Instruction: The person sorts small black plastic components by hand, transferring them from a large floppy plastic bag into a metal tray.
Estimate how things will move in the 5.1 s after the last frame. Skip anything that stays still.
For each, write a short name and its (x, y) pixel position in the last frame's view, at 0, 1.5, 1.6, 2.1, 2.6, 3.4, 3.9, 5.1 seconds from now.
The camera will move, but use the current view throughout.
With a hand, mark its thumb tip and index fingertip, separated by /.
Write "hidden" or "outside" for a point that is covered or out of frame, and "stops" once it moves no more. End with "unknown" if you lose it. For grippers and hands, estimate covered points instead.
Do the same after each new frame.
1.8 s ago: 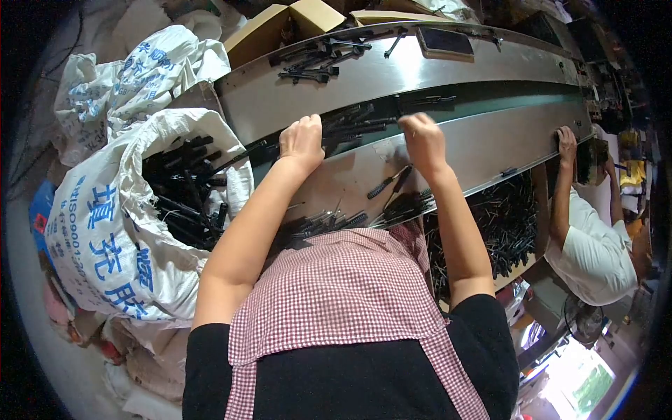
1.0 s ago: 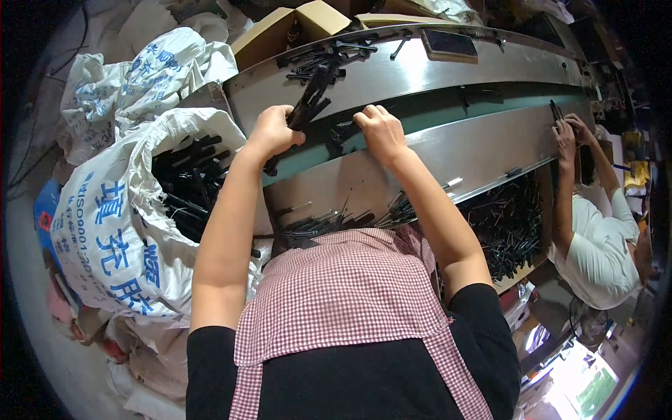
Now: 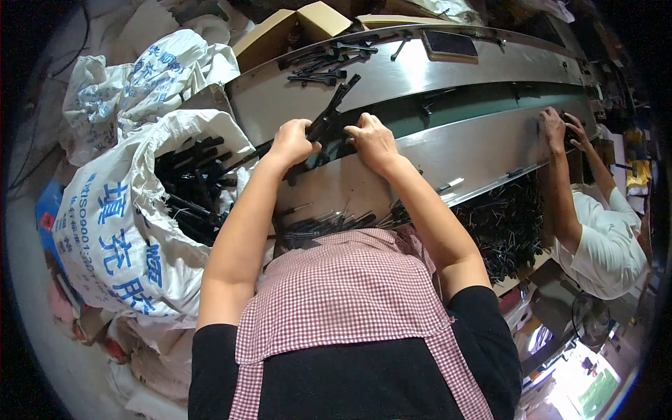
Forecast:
bunch of black socket wrenches: (320, 122) (309, 122) (314, 127) (319, 153) (317, 130) (332, 144) (354, 125) (325, 119)
left hand: (317, 147)/(312, 131) (301, 147)/(299, 135) (302, 155)/(299, 140) (302, 158)/(305, 146) (304, 144)/(303, 141) (308, 146)/(310, 143) (347, 142)/(346, 133) (317, 130)/(311, 126)
right hand: (357, 140)/(352, 132) (446, 94)/(444, 95) (444, 98)/(442, 97) (388, 122)/(386, 121) (395, 210)/(394, 204) (459, 135)/(458, 127) (437, 176)/(437, 171) (407, 192)/(404, 185)

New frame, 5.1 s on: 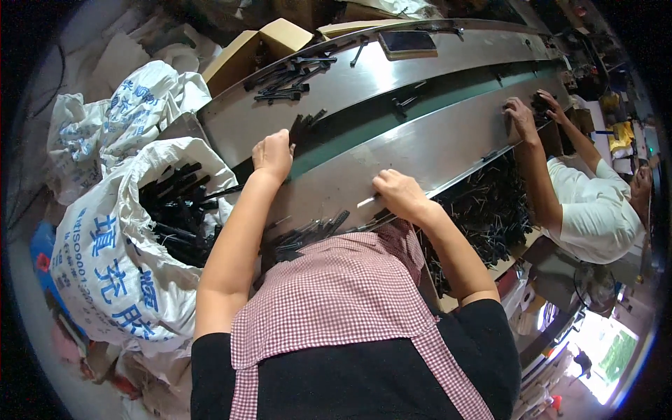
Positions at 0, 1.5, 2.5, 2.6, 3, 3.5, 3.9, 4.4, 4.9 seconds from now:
bunch of black socket wrenches: (296, 133) (298, 134) (297, 151) (299, 146) (272, 129) (304, 147) (302, 135) (294, 131) (292, 129)
small black screwdriver: hidden hidden (361, 194) (362, 195) (346, 118) hidden hidden hidden hidden
small black screwdriver: hidden hidden hidden hidden hidden hidden (390, 183) (382, 155) (380, 155)
left hand: (290, 145)/(283, 141) (291, 146)/(287, 135) (284, 151)/(285, 152) (286, 147)/(288, 147) (277, 135)/(275, 138) (301, 151)/(294, 151) (295, 145)/(289, 142) (288, 141)/(283, 138) (288, 141)/(283, 137)
right hand: (384, 192)/(380, 186) (340, 220)/(339, 216) (369, 185)/(368, 176) (370, 194)/(369, 186) (352, 115)/(348, 115) (408, 179)/(408, 173) (397, 181)/(398, 180) (385, 169)/(389, 158) (382, 169)/(386, 160)

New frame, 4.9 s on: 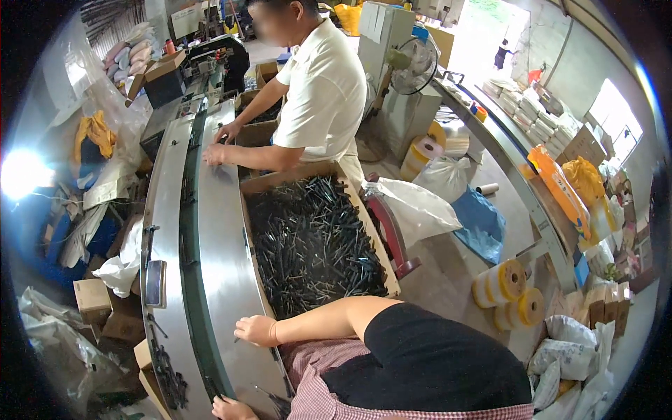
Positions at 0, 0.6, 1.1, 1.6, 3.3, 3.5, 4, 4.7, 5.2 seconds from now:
small black screwdriver: (237, 338) (236, 339) (238, 338) (238, 340) (266, 389) stops
left hand: (221, 397)/(218, 399) (221, 397)/(218, 398) (222, 397)/(218, 397) (239, 395)/(230, 394) outside outside outside outside outside
right hand: (250, 339)/(242, 334) (250, 340)/(243, 334) (250, 338)/(243, 334) (247, 335)/(237, 337) (268, 379)/(260, 383) (268, 378)/(260, 383) (273, 386)/(266, 386) stops

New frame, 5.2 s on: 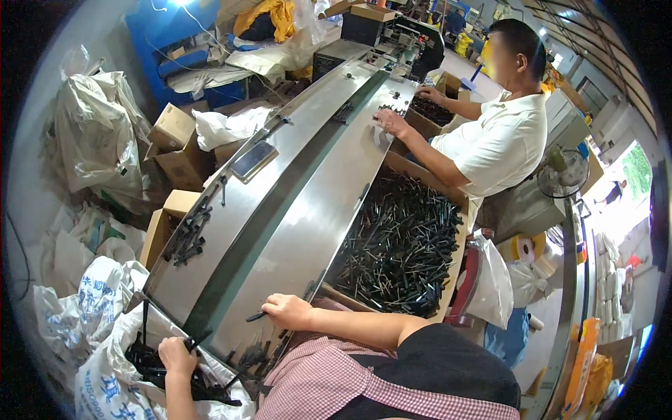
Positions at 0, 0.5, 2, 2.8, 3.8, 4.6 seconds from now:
bunch of black socket wrenches: (191, 343) (219, 311) (198, 283) (209, 280) (234, 269) (223, 281)
small black screwdriver: (257, 316) (257, 314) (240, 274) (255, 237) hidden hidden
left hand: (190, 352)/(186, 349) (217, 322)/(211, 317) (207, 294)/(198, 288) (213, 293)/(204, 287) (235, 284)/(227, 279) (227, 294)/(215, 287)
right hand: (272, 315)/(268, 310) (272, 316)/(269, 310) (252, 266)/(250, 266) (255, 235)/(259, 240) (292, 184)/(289, 185) (256, 221)/(260, 222)

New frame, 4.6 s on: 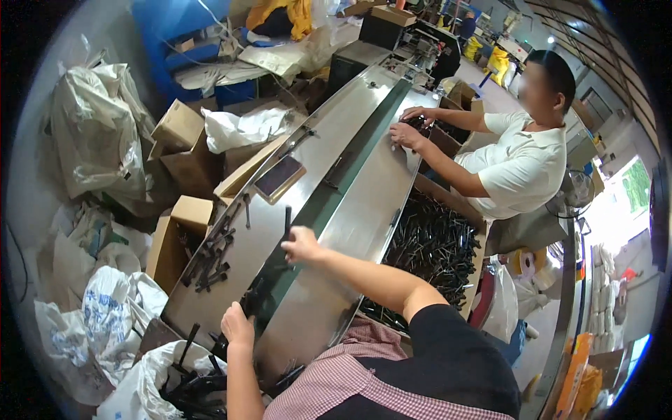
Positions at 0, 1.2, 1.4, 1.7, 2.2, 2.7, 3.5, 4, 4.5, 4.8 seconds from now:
bunch of black socket wrenches: (248, 304) (263, 308) (252, 302) (261, 297) (242, 294) (265, 304) (246, 298) (237, 308) (290, 325) (292, 328)
small black screwdriver: hidden hidden (326, 281) (325, 189) hidden hidden hidden hidden hidden hidden
small black screwdriver: hidden hidden (351, 297) (351, 297) (340, 302) (298, 228) hidden hidden hidden hidden
black L-shaped socket wrench: hidden hidden hidden hidden hidden hidden (294, 351) (298, 348) (307, 329) hidden
left hand: (252, 318)/(240, 311) (250, 318)/(250, 316) (247, 316)/(246, 312) (261, 314)/(253, 303) (249, 308)/(239, 302) (260, 321)/(250, 314) (249, 310)/(237, 308) (244, 326)/(233, 323) (294, 346)/(282, 335) (290, 346)/(282, 338)
right hand: (284, 243)/(288, 244) (343, 321)/(340, 319) (329, 280)/(326, 274) (325, 189)/(326, 190) (346, 298)/(344, 292) (298, 228)/(297, 230) (314, 330)/(312, 329) (312, 327)/(308, 325) (327, 346)/(325, 344) (334, 306)/(332, 304)

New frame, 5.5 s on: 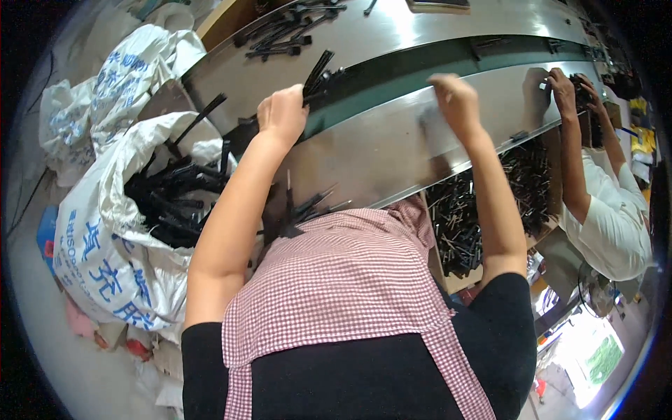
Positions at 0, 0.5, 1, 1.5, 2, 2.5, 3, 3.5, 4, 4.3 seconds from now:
bunch of black socket wrenches: (313, 84) (286, 92) (317, 102) (314, 110) (289, 72) (304, 106) (299, 109) (266, 76) (295, 109) (289, 101)
small black screwdriver: (315, 201) (332, 182) (415, 55) hidden hidden hidden hidden hidden hidden hidden
small black screwdriver: hidden (321, 201) (321, 201) (328, 188) (352, 89) hidden hidden hidden hidden hidden
small black screwdriver: (290, 195) (290, 195) (290, 195) (290, 195) (290, 195) (290, 195) (295, 200) (328, 80) hidden hidden
left hand: (303, 104)/(297, 99) (281, 112)/(270, 108) (293, 113)/(297, 112) (290, 122)/(291, 121) (300, 93)/(289, 89) (282, 112)/(285, 110) (278, 122)/(280, 119) (274, 95)/(258, 91) (273, 119)/(277, 117) (268, 116)/(271, 114)
right hand: (433, 91)/(429, 83) (350, 171)/(348, 167) (405, 72)/(402, 68) (341, 184)/(340, 180) (372, 91)/(369, 89) (383, 68)/(382, 65) (305, 197)/(304, 189) (346, 85)/(342, 82) (281, 196)/(281, 192) (274, 192)/(276, 190)

